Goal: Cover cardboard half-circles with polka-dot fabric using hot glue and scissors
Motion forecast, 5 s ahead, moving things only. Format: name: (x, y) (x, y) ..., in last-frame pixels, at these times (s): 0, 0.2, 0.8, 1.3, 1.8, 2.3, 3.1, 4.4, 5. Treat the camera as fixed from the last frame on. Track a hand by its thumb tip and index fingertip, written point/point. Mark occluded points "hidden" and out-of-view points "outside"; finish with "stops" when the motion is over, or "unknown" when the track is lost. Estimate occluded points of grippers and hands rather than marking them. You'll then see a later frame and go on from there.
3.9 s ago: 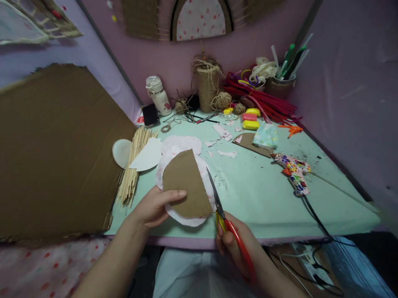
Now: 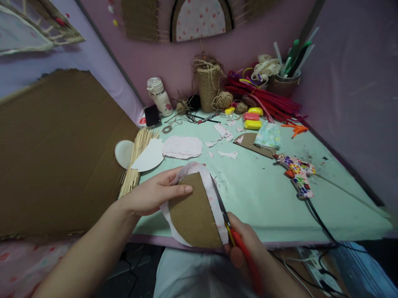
cardboard half-circle backed with polka-dot fabric: (194, 212) (195, 211) (192, 212) (189, 216) (187, 217) (191, 206) (201, 215) (210, 229) (203, 227)
scissors with red and yellow handles: (228, 225) (229, 225) (226, 223) (224, 221) (224, 221) (246, 184) (231, 175) (254, 164) (233, 177)
left hand: (194, 189)/(204, 174) (193, 188)/(202, 176) (193, 190)/(200, 183) (192, 193)/(201, 184) (190, 195)/(199, 185) (189, 184)/(195, 176) (195, 189)/(202, 176) (210, 216)/(217, 207) (212, 209)/(219, 200)

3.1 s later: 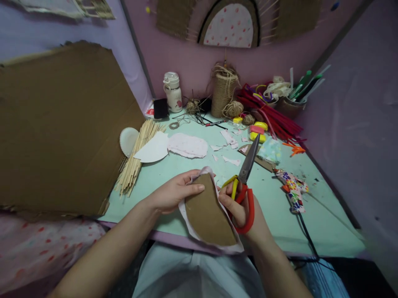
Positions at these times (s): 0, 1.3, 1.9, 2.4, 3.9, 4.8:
cardboard half-circle backed with polka-dot fabric: (208, 213) (215, 228) (207, 226) (199, 222) (185, 227) (180, 229)
scissors with red and yellow handles: (241, 180) (264, 172) (241, 182) (257, 176) (239, 226) (242, 230)
left hand: (207, 187)/(212, 176) (218, 216)/(222, 208) (218, 209)/(223, 202) (186, 177)/(208, 181) (182, 211)/(199, 198) (176, 217)/(194, 201)
right hand: (219, 193)/(227, 196) (239, 183)/(243, 186) (225, 194)/(233, 194) (228, 193)/(238, 190) (246, 266)/(244, 248) (253, 265)/(255, 257)

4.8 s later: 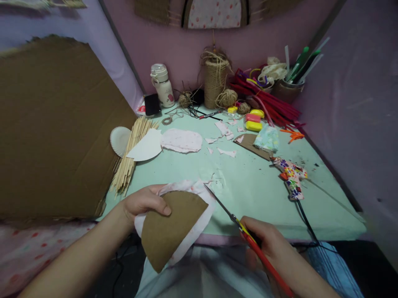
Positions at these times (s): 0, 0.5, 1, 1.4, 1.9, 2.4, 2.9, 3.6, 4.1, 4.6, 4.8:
cardboard half-circle backed with polka-dot fabric: (172, 226) (173, 229) (176, 232) (177, 232) (177, 231) (197, 229) (209, 196) (207, 226) (207, 215) (205, 198) (204, 203)
scissors with red and yellow handles: (238, 222) (239, 224) (238, 224) (241, 226) (244, 226) (245, 189) (267, 183) (224, 181) (227, 172) (236, 169) (235, 170)
left hand: (167, 215)/(186, 197) (169, 220)/(185, 204) (171, 226)/(191, 207) (173, 227)/(193, 207) (175, 227)/(197, 205) (202, 219)/(217, 202) (193, 198)/(198, 176) (193, 216)/(203, 210) (192, 207)/(198, 195) (191, 195)/(193, 182) (192, 197)/(194, 185)
right hand: (248, 256)/(251, 248) (264, 264)/(253, 252) (267, 266)/(254, 252) (260, 257)/(256, 254) (263, 260)/(260, 251) (225, 212)/(234, 203) (238, 189)/(250, 190) (215, 208)/(222, 201) (218, 190)/(224, 190) (226, 175)/(221, 181) (220, 182)/(223, 185)

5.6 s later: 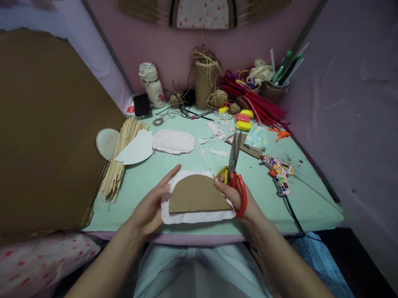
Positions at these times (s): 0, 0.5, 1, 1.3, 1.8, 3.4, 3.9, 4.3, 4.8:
cardboard half-circle backed with polka-dot fabric: (198, 195) (203, 189) (204, 195) (204, 195) (200, 197) (212, 241) (209, 237) (204, 231) (199, 229)
scissors with red and yellow handles: (232, 169) (247, 176) (248, 181) (247, 181) (244, 179) hidden (218, 177) (218, 175) (231, 180)
left hand: (173, 184)/(181, 169) (187, 187)/(187, 175) (191, 201)/(189, 174) (192, 204)/(184, 174) (181, 185)/(189, 183) (196, 221)/(205, 202) (208, 214)/(214, 200) (206, 208)/(209, 196) (201, 213)/(205, 200)
right hand: (215, 182)/(220, 182) (223, 180)/(230, 183) (224, 185)/(229, 187) (224, 186)/(230, 187) (221, 186)/(227, 187) unknown

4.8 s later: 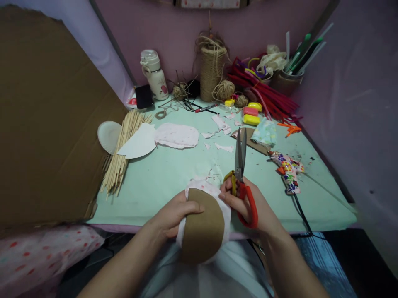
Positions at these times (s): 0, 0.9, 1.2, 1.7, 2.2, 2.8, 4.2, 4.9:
cardboard half-circle backed with polka-dot fabric: (203, 226) (192, 232) (193, 233) (193, 236) (193, 234) (192, 233) (197, 235) (196, 235)
scissors with red and yellow handles: (239, 176) (240, 204) (240, 208) (240, 211) (243, 212) (244, 211) (246, 214) (243, 214)
left hand: (206, 210)/(209, 196) (192, 200)/(196, 193) (193, 203)/(199, 196) (195, 207)/(201, 201) (195, 208)/(200, 201) (196, 208)/(201, 203) (203, 210)/(207, 209) (206, 213)/(209, 214)
right hand: (218, 193)/(227, 189) (250, 240)/(247, 222) (242, 246)/(247, 226) (249, 241)/(252, 232) (255, 237)/(257, 236) (259, 241)/(255, 232) (253, 236)/(259, 242) (255, 240)/(254, 234)

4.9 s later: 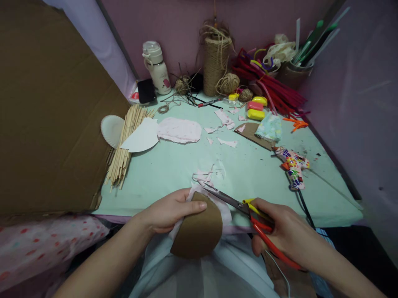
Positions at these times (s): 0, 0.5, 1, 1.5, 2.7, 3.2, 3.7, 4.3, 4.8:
cardboard half-circle backed with polka-dot fabric: (198, 227) (198, 231) (198, 228) (198, 233) (191, 241) (187, 243) (189, 241) (183, 242) (161, 222)
scissors with red and yellow handles: (245, 208) (248, 212) (247, 210) (245, 210) (242, 212) (238, 210) (237, 211) (239, 212) (243, 191)
left hand: (208, 206)/(212, 207) (206, 197)/(210, 205) (207, 191)/(211, 202) (211, 196)/(216, 203) (209, 201)/(212, 214) (207, 203)/(212, 211) (211, 208)/(222, 214) (206, 212)/(217, 222) (171, 179)/(176, 182)
right hand: (257, 234)/(256, 228) (262, 232)/(263, 238) (262, 234)/(260, 228) (258, 233)/(258, 227) (255, 239)/(256, 231) (251, 240)/(252, 227) (243, 233)/(250, 228) (243, 225)/(254, 228) (241, 207)/(253, 203)

